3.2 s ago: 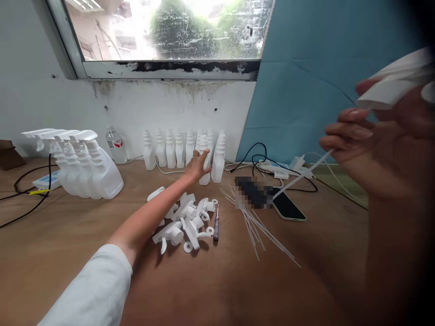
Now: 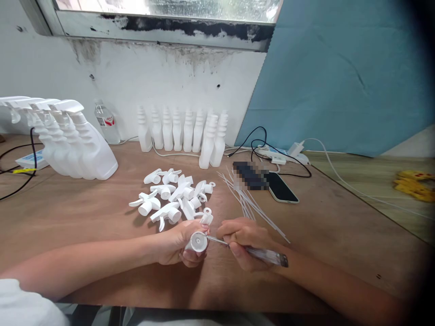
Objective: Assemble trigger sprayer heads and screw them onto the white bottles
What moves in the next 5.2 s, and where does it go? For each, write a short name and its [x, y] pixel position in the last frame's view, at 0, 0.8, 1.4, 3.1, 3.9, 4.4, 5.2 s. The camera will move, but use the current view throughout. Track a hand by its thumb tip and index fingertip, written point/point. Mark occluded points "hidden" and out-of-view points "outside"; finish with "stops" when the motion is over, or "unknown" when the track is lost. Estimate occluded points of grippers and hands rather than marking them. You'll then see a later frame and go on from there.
white plastic bottle: [97, 153] [97, 153] [97, 153] [97, 151] [99, 151] [148, 133] [191, 182]
white trigger sprayer head: [197, 243] [184, 181] [173, 176] [168, 174] stops
white trigger sprayer head: [68, 108] [68, 108] [68, 108] [65, 105] [80, 105] [166, 80] hidden
small screwdriver: [255, 252] [231, 210] [218, 207] [217, 197] stops
white ring washer: [198, 242] [204, 248] [209, 252] [202, 218] stops
left hand: [211, 228]/[202, 238] [190, 189]/[184, 186] [177, 179]/[174, 173] [120, 155]/[103, 142] [119, 148]/[105, 137] [152, 152]/[164, 138] [183, 206]/[210, 202]
right hand: [231, 243]/[235, 250] [217, 209]/[217, 214] [224, 205]/[211, 201] [209, 226]/[204, 223] [209, 226]/[205, 223] [216, 185]/[208, 177] [244, 186]/[235, 114]

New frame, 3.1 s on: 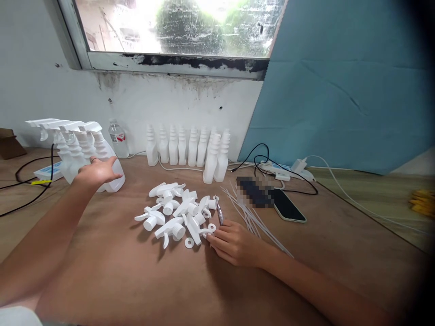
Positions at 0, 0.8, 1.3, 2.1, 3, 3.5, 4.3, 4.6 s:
white plastic bottle: [110, 167] [113, 167] [162, 156] [202, 205] [194, 162] [192, 152] [199, 159] [197, 158]
white trigger sprayer head: [90, 128] [102, 128] [178, 114] [252, 183] [416, 122] [347, 122] [295, 123] [210, 172]
thin white dip tube: hidden hidden hidden hidden [340, 159] [324, 189] [308, 218] [259, 224]
left hand: [129, 170]/[115, 158] [130, 163]/[118, 153] [161, 169]/[172, 157] [189, 222]/[215, 219] unknown
right hand: [213, 244]/[209, 240] [214, 244]/[210, 241] [220, 202]/[213, 194] [245, 207]/[236, 143] [427, 123]/[415, 82] unknown

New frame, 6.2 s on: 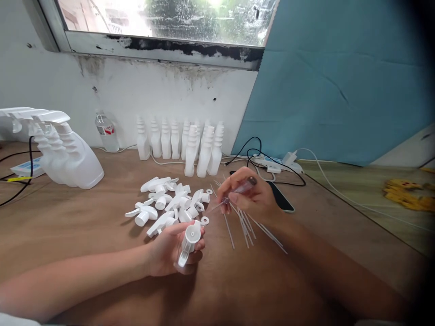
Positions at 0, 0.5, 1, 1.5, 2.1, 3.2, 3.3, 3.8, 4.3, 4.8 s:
white trigger sprayer head: [190, 243] [193, 243] [196, 241] [189, 237] [189, 239] [188, 255] [189, 252] [188, 217] [180, 192] [180, 191]
small screwdriver: [235, 193] [226, 222] [233, 241] [236, 264] [233, 249] [233, 222] [235, 224] [238, 218] [226, 207] [220, 214]
white ring washer: [193, 234] [198, 234] [202, 233] [195, 229] [195, 231] [196, 248] [197, 247] hidden hidden hidden
left hand: [195, 221]/[202, 234] [195, 220]/[203, 243] [195, 222]/[202, 239] [190, 218]/[197, 230] [194, 220]/[193, 242] [202, 230]/[196, 246] [202, 228]/[195, 246] [200, 209]/[194, 220] [188, 187]/[186, 196] [188, 187]/[185, 195]
right hand: [227, 195]/[230, 192] [213, 226]/[223, 225] [217, 230]/[244, 245] [218, 245]/[235, 261] [215, 240]/[236, 248] [217, 224]/[235, 223] [218, 227]/[235, 227] [222, 230]/[226, 226] [213, 212]/[218, 213] [206, 216]/[211, 219]

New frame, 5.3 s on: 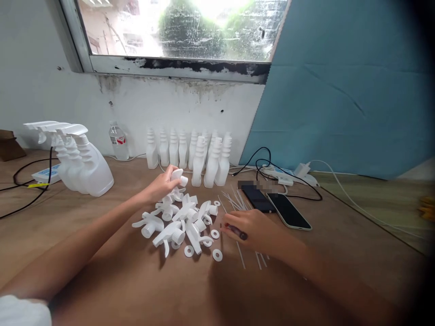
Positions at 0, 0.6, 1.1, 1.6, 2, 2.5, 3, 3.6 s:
white plastic bottle: [97, 171] [97, 171] [97, 171] [97, 171] [94, 172] [113, 167] [192, 264] [218, 193]
white trigger sprayer head: [178, 177] [182, 172] [182, 196] [174, 201] stops
white trigger sprayer head: [75, 130] [75, 130] [75, 130] [75, 130] [71, 130] [103, 117] [189, 167] [263, 116]
small screwdriver: [235, 231] [227, 235] [222, 236] stops
left hand: [184, 180]/[180, 176] [186, 172]/[181, 170] [184, 197]/[183, 192] [105, 140]/[81, 131] [80, 133]/[62, 125] [98, 117]/[93, 99] [177, 170]/[179, 140] [217, 218]/[212, 187]
right hand: [229, 229]/[229, 230] [235, 232]/[220, 229] [238, 224]/[232, 224] [236, 223]/[233, 225] [237, 223]/[235, 226] [227, 192]/[223, 187] [198, 191]/[193, 175] [249, 137]/[245, 146]

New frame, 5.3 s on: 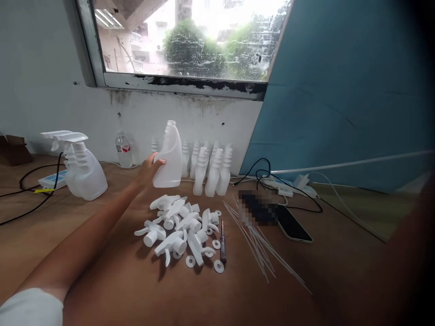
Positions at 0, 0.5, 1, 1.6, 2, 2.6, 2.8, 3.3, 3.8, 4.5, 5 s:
white plastic bottle: [169, 160] [182, 169] [185, 170] [189, 171] stops
white trigger sprayer head: hidden hidden [390, 101] [213, 210] [207, 267] [200, 281] [199, 279] [203, 275] [200, 267] [200, 272] [201, 277]
small screwdriver: [223, 245] [223, 245] [223, 245] [223, 245] [223, 245] [223, 245] [239, 246] [261, 276] [256, 298] [257, 310] [256, 278]
thin white dip tube: hidden hidden [299, 189] [282, 288] [261, 289] [241, 273] stops
white ring washer: hidden hidden hidden hidden hidden [203, 281] [201, 279] [206, 273] [202, 264] [203, 270] [203, 275]
left hand: [166, 159]/[166, 158] [188, 176]/[180, 173] unknown

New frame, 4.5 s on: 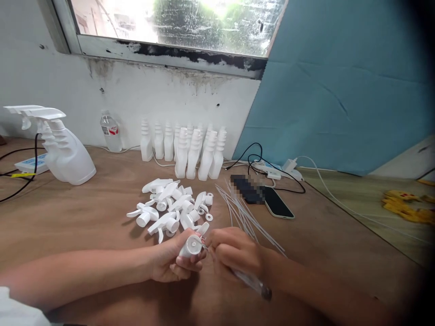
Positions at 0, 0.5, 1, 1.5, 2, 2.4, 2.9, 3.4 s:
white trigger sprayer head: [192, 246] [192, 250] [196, 247] [195, 252] [194, 256] [196, 257] [180, 189] [184, 200]
small screwdriver: [243, 274] [244, 249] [238, 292] [251, 277] [254, 281] [246, 238] [234, 216] [221, 213]
white ring washer: [194, 244] [194, 250] [199, 244] [199, 251] [196, 255] [200, 258] [199, 255] [199, 255]
left hand: [199, 230]/[194, 258] [202, 239]/[199, 259] [202, 234]/[203, 242] [202, 238]/[201, 258] [203, 239]/[200, 256] [208, 238]/[209, 252] [188, 197]/[183, 195] [176, 203]/[191, 200]
right hand: [218, 258]/[230, 270] [217, 244]/[229, 251] [224, 283]/[241, 292] [224, 252]/[234, 269] [226, 259]/[237, 276] [220, 231]/[236, 238] [213, 211]/[224, 217] [226, 211]/[216, 212]

